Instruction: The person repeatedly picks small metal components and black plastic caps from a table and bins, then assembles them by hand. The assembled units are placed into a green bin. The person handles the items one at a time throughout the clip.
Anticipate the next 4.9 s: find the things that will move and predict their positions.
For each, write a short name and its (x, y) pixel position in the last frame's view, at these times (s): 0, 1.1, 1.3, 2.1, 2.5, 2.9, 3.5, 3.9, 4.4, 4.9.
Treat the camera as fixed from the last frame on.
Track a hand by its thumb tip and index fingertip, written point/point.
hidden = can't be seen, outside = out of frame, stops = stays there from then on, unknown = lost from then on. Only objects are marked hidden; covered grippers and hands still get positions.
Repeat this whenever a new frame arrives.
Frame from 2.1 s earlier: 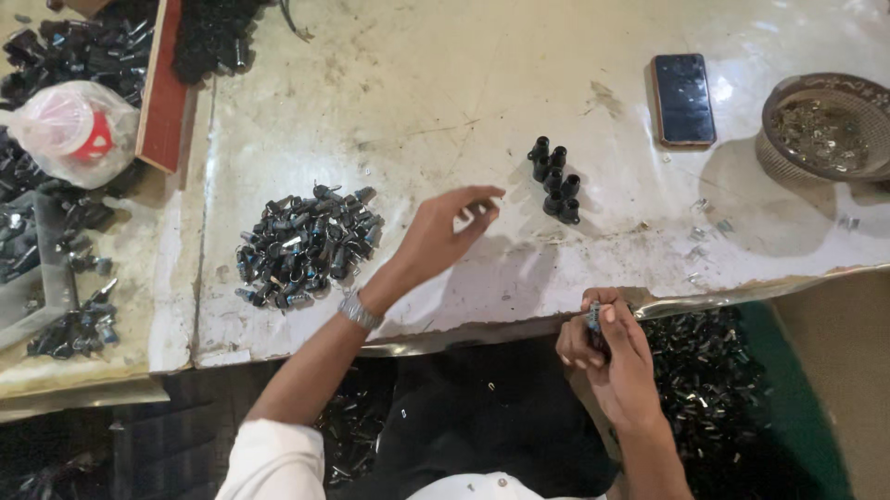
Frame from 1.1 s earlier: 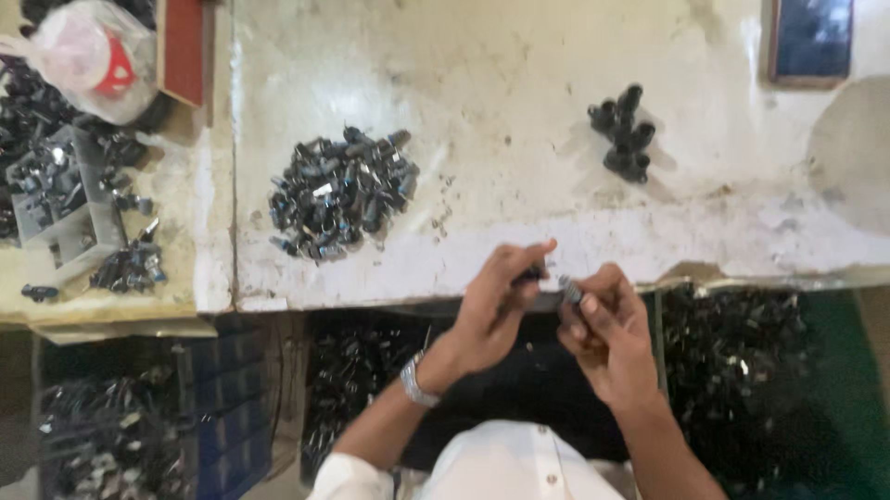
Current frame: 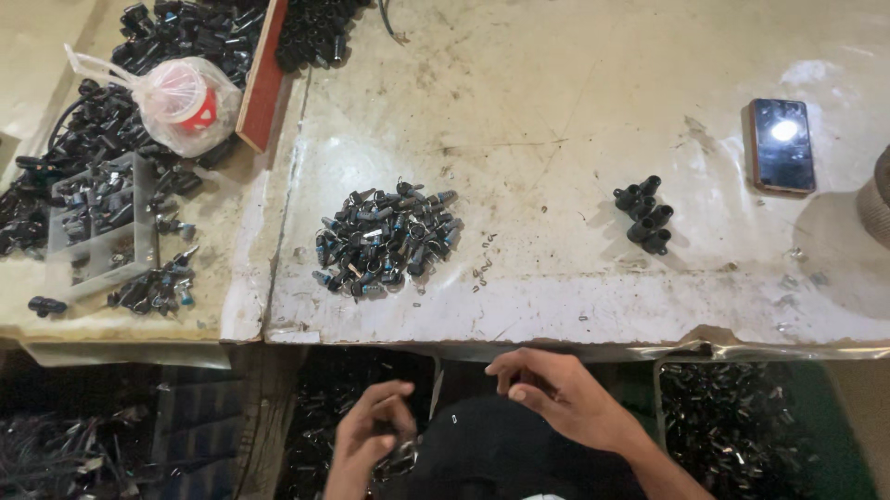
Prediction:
black cylindrical lock housing: (627, 200) (627, 200) (627, 200) hidden hidden hidden (601, 219) (559, 356) (492, 390) hidden
metal lock cylinder with keys: hidden hidden (399, 268) (494, 369) (525, 379) (559, 375) (670, 381) (592, 375) (507, 401) hidden
left hand: (397, 431)/(406, 379) (411, 264)/(403, 254) (408, 273)/(391, 264) (501, 383)/(482, 360) (518, 391)/(515, 374) (552, 399)/(552, 371) (610, 235)/(615, 210) (548, 361)/(567, 328) (480, 395)/(474, 346) (408, 312)/(413, 286)
right hand: (507, 383)/(498, 364) (563, 355)/(550, 341) (562, 357)/(548, 341) (533, 356)/(538, 354) (535, 385)/(546, 380) (567, 377)/(557, 374) (683, 395)/(664, 357) (610, 384)/(600, 376) (509, 396)/(512, 372) (500, 321)/(503, 306)

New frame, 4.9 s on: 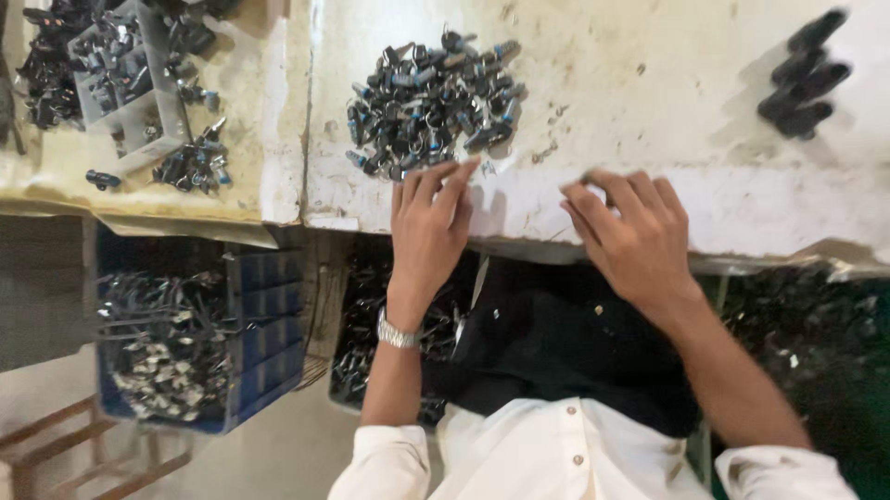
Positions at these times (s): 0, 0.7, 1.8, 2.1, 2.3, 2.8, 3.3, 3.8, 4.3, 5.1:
black cylindrical lock housing: (782, 106) (782, 106) (782, 106) (790, 87) (771, 133) (620, 265) (438, 304) hidden hidden hidden
metal lock cylinder with keys: hidden (527, 205) (698, 293) (848, 318) (831, 284) (644, 276) (461, 315) hidden hidden hidden
metal lock cylinder with keys: hidden (508, 130) (508, 130) (508, 130) (508, 130) (508, 130) (508, 130) (494, 153) (478, 178) (618, 207)
left hand: (455, 195)/(462, 164) (531, 201)/(529, 190) (696, 254)/(690, 246) (785, 106)/(791, 62) (779, 155)/(762, 122) (622, 271)/(632, 240) (448, 302)/(448, 255) (499, 159)/(499, 130) (487, 182)/(468, 164) (588, 220)/(605, 220)
right hand: (569, 212)/(575, 193) (628, 263)/(636, 242) (710, 296)/(710, 280) (868, 304)/(835, 296) (832, 306)/(844, 262) (664, 288)/(665, 271) (533, 260)/(532, 245) (656, 214)/(666, 204) (556, 194)/(552, 156) (635, 209)/(642, 207)

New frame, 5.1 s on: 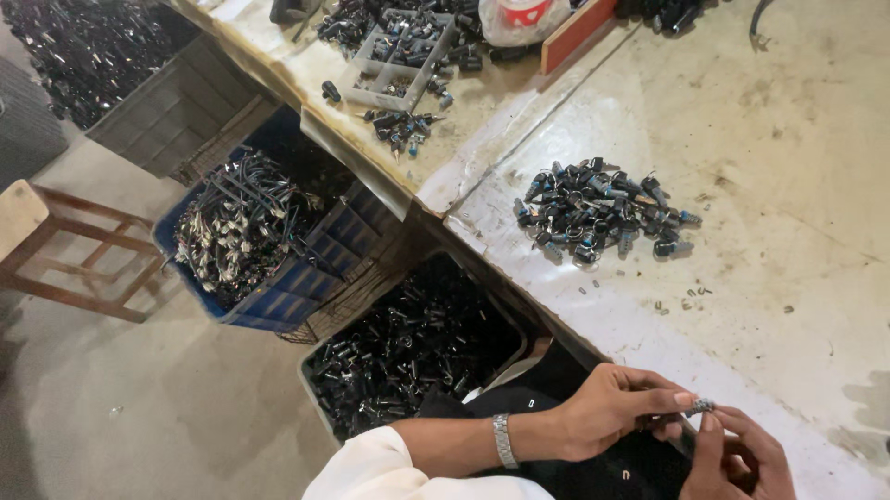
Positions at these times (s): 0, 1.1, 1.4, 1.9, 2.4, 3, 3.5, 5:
black cylindrical lock housing: outside outside outside outside outside (747, 446) (637, 476) hidden
metal lock cylinder with keys: (699, 407) (706, 479) outside outside (724, 485) (715, 442) (642, 496) hidden
left hand: (678, 396)/(689, 408) (706, 453)/(708, 445) (826, 375)/(868, 368) outside outside (730, 449)/(791, 434) (639, 481)/(672, 468) (648, 245)/(650, 230)
right hand: (710, 421)/(718, 424) (730, 498)/(724, 481) outside outside (730, 499)/(746, 472) (735, 461)/(727, 447) (620, 484)/(635, 473) (701, 364)/(703, 362)

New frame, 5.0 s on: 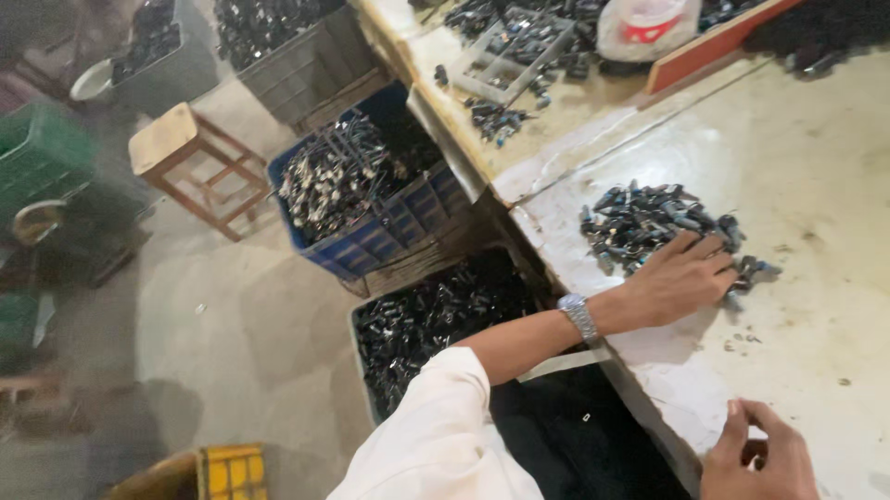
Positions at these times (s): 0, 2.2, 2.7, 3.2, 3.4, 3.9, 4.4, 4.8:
metal lock cylinder with keys: hidden (678, 318) (663, 315) (691, 470) (702, 480) outside outside outside
left hand: (716, 287)/(722, 273) (679, 325)/(676, 295) (659, 332)/(665, 312) (672, 447)/(670, 459) (670, 459)/(668, 467) outside outside outside

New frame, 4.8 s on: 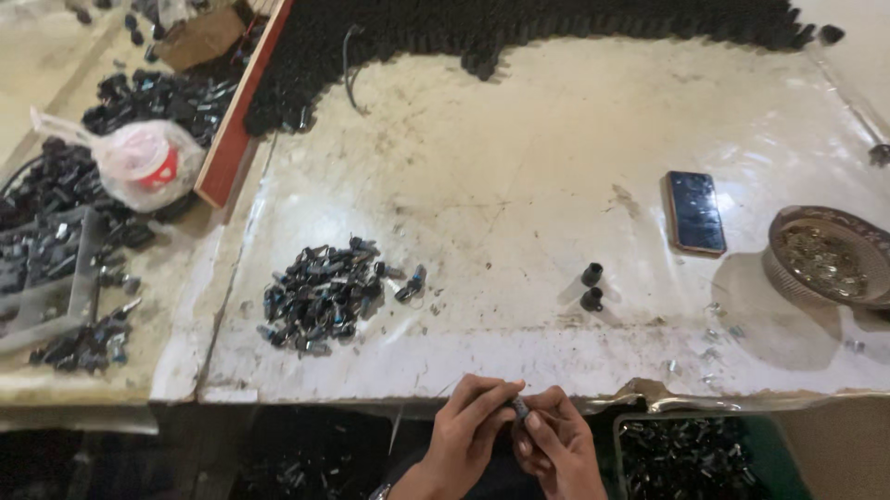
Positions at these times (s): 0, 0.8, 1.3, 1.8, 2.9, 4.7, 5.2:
metal lock cylinder with keys: (412, 286) (412, 286) (414, 281) (437, 362) (521, 445) hidden hidden
left hand: (510, 412)/(519, 382) (322, 490)/(333, 453) (407, 296)/(400, 280) (436, 361)/(437, 347) (496, 410)/(503, 402) unknown
right hand: (535, 415)/(531, 405) (462, 413)/(456, 401) (459, 346)/(461, 326) (500, 404)/(503, 390) (545, 446)/(538, 433) (651, 440)/(631, 411) (579, 440)/(551, 428)

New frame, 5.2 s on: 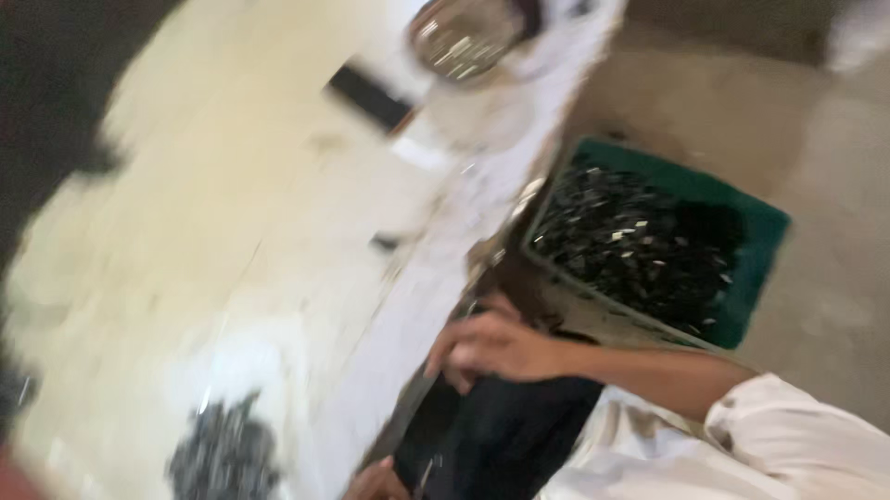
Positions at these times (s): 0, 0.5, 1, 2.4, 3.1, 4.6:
black cylindrical lock housing: (385, 242) (385, 242) (385, 242) (376, 240) (418, 396) hidden
metal lock cylinder with keys: hidden hidden hidden (507, 294) (430, 387) hidden
right hand: (455, 360)/(439, 371) (345, 421)/(312, 409) (349, 385)/(343, 378) (502, 290)/(491, 290) (442, 384)/(436, 378) (415, 327)/(396, 316)

